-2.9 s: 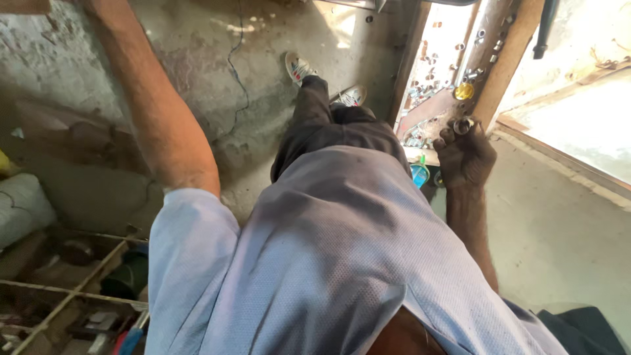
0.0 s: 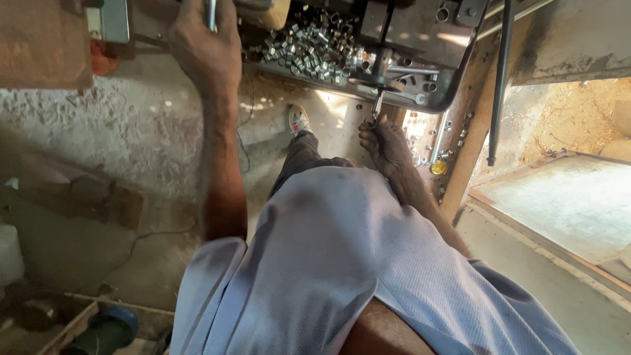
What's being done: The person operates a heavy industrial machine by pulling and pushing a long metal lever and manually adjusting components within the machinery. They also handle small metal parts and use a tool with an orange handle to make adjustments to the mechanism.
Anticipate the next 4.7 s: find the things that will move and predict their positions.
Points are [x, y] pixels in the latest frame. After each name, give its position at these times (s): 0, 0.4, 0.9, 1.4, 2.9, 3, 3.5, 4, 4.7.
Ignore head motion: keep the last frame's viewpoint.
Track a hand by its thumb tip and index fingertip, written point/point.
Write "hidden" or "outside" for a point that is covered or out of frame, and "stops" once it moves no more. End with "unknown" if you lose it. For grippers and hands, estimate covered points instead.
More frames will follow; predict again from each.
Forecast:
long steel lever: [212, 14] outside outside outside stops
small steel ring: [372, 124] [358, 97] [341, 75] [351, 57] [286, 98] [280, 107] [295, 128] [324, 105] [315, 64]
left hand: outside/[214, 4] [249, 28]/outside [265, 24]/outside [356, 95]/[334, 43] [275, 100]/[288, 99] [268, 107]/[285, 108] [298, 127]/[296, 122] [331, 110]/[323, 99] [305, 61]/[317, 61]
right hand: [383, 116]/[372, 123] [374, 94]/[360, 102] [352, 67]/[344, 76] [363, 66]/[351, 64] [438, 60]/[447, 61] [441, 61]/[445, 65] [419, 33]/[420, 38] [418, 39]/[423, 38] [434, 101]/[451, 90]

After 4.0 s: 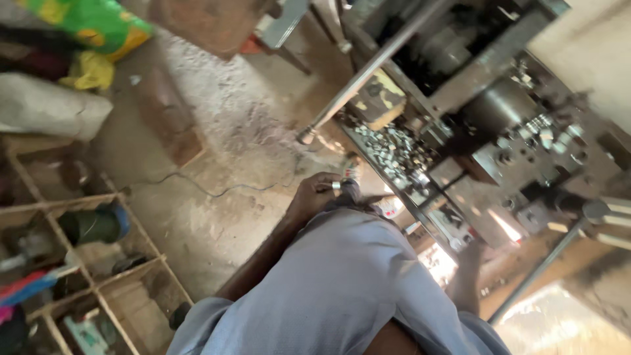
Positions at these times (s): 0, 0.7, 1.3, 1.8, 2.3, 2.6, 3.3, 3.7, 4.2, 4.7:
small steel ring: [336, 185] [345, 154] [355, 161] [354, 166] [364, 169] [367, 174] [378, 198] [375, 214] [365, 189] [364, 202]
orange plastic handle: hidden [436, 243] [408, 204] [367, 186] [372, 180] [376, 185] [365, 202] [367, 209] [373, 201] [366, 212]
left hand: [338, 194]/[339, 180] [338, 147]/[350, 151] [347, 169]/[354, 150] [350, 176]/[355, 155] [356, 172]/[366, 161] [365, 182]/[374, 158] [365, 201]/[377, 164] [363, 214]/[380, 183] [360, 201]/[369, 173] [362, 213]/[371, 194]
right hand: [461, 184]/[467, 185] [426, 248]/[446, 250] [412, 213]/[436, 207] [374, 204]/[389, 185] [380, 200]/[394, 186] [377, 197]/[392, 184] [393, 206]/[373, 190] [380, 205]/[375, 197] [387, 209]/[396, 194] [371, 229]/[383, 203]

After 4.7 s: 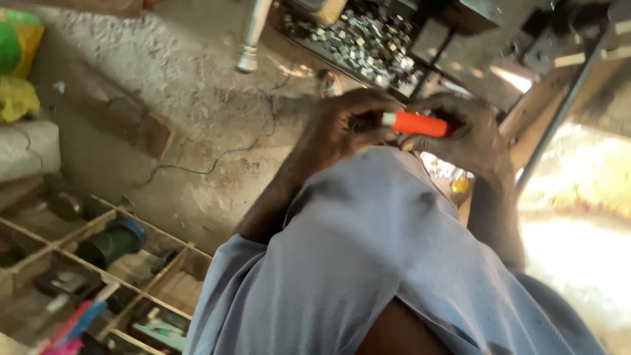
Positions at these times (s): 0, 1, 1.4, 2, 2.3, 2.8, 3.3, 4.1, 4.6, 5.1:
long steel lever: [255, 30] [255, 30] [255, 30] [255, 30] [255, 30] [255, 30] outside outside outside outside
orange plastic handle: [416, 123] [411, 129] [452, 136] [466, 59] stops
left hand: [389, 134]/[393, 107] [345, 100]/[345, 101] [391, 87]/[371, 84] [331, 97]/[314, 83] [275, 98]/[279, 96] outside outside outside outside outside
right hand: [408, 146]/[411, 111] [420, 124]/[429, 140] [447, 122]/[434, 130] [449, 106]/[452, 102] [492, 82]/[492, 81] [509, 34]/[511, 27] outside outside outside outside

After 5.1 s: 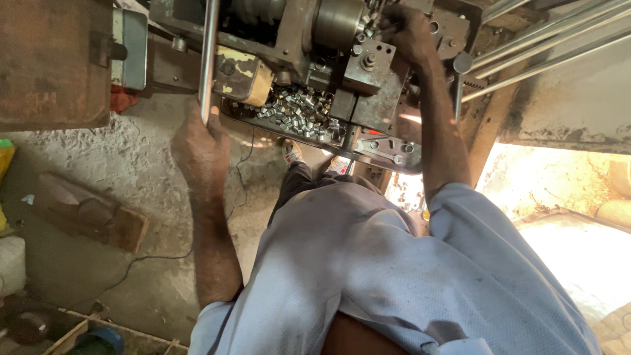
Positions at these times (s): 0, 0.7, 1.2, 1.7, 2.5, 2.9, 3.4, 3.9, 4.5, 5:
long steel lever: [208, 61] [209, 64] [209, 64] [210, 65] [208, 56] [208, 39] [212, 41] [215, 58] [209, 50] [202, 34]
left hand: [215, 112]/[198, 103] [215, 114]/[200, 105] [213, 112]/[199, 107] [214, 113]/[198, 102] [212, 114]/[202, 108] [211, 110]/[202, 102] [212, 111]/[201, 103] [219, 108]/[208, 101] [226, 111]/[212, 96] [227, 120]/[209, 99]
right hand: [389, 31]/[384, 19] [383, 27]/[382, 16] [377, 26]/[375, 18] [386, 11]/[385, 3] [442, 7]/[438, 7] [405, 37]/[425, 27] [416, 10]/[396, 2] [441, 80]/[421, 77] [413, 77]/[414, 73] [415, 58]/[403, 63]

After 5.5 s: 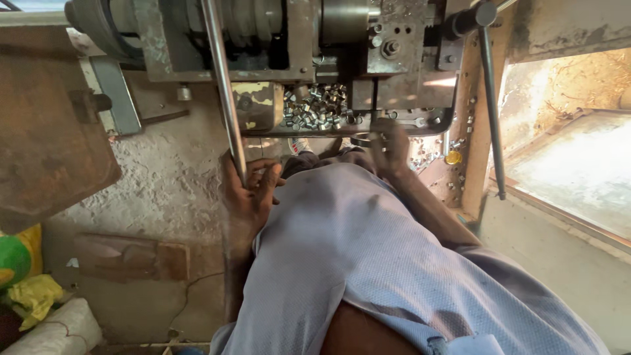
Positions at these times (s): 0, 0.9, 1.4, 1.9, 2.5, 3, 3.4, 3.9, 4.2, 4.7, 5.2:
long steel lever: [224, 89] [228, 85] [232, 86] [231, 88] [211, 81] [158, 81] [160, 101] [177, 131] [164, 123] [168, 124] [172, 127]
short steel tube: hidden hidden hidden hidden hidden hidden hidden [396, 122] [396, 122] [399, 119] [398, 137]
left hand: [273, 166]/[242, 141] [266, 167]/[242, 142] [266, 166]/[243, 144] [262, 165]/[240, 140] [246, 164]/[226, 141] [195, 155]/[174, 145] [203, 154]/[185, 150] [202, 146]/[197, 154] [192, 150]/[190, 149] [195, 147]/[186, 148] [198, 149]/[186, 144]
right hand: [375, 132]/[375, 129] [336, 79]/[329, 58] [339, 62]/[331, 40] [341, 88]/[335, 65] [371, 182]/[372, 182] [389, 137]/[394, 129] [411, 101]/[417, 99] [414, 102]/[415, 104] [419, 97]/[419, 100] [420, 105]/[423, 108] [399, 161]/[409, 164]

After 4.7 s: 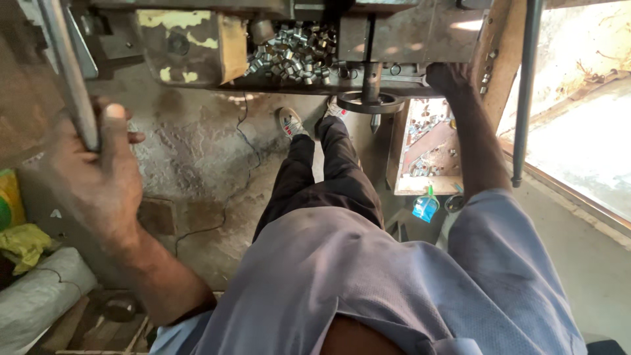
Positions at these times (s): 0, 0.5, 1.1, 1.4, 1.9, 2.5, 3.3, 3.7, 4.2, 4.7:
long steel lever: [69, 71] [80, 75] [77, 81] [78, 77] [70, 64] [81, 58] [83, 66] [92, 82] [96, 94] [61, 37]
short steel tube: [404, 79] [401, 101] [298, 73] [298, 54] [314, 45] [333, 35] [333, 34] [326, 48] [324, 119] [436, 126]
left hand: [115, 106]/[107, 107] [122, 109]/[111, 101] [123, 114]/[109, 105] [122, 111]/[107, 105] [116, 108]/[99, 98] [125, 104]/[109, 102] [124, 102]/[109, 97] [125, 103]/[114, 99] [108, 96]/[91, 83] [68, 112]/[66, 105]
right hand: [430, 63]/[435, 67] [399, 130]/[410, 134] [307, 101]/[314, 95] [298, 63]/[306, 54] [276, 42]/[284, 39] [316, 40]/[329, 31] [318, 46]/[339, 43] [322, 71]/[328, 84] [336, 153]/[344, 170] [414, 156]/[414, 169]

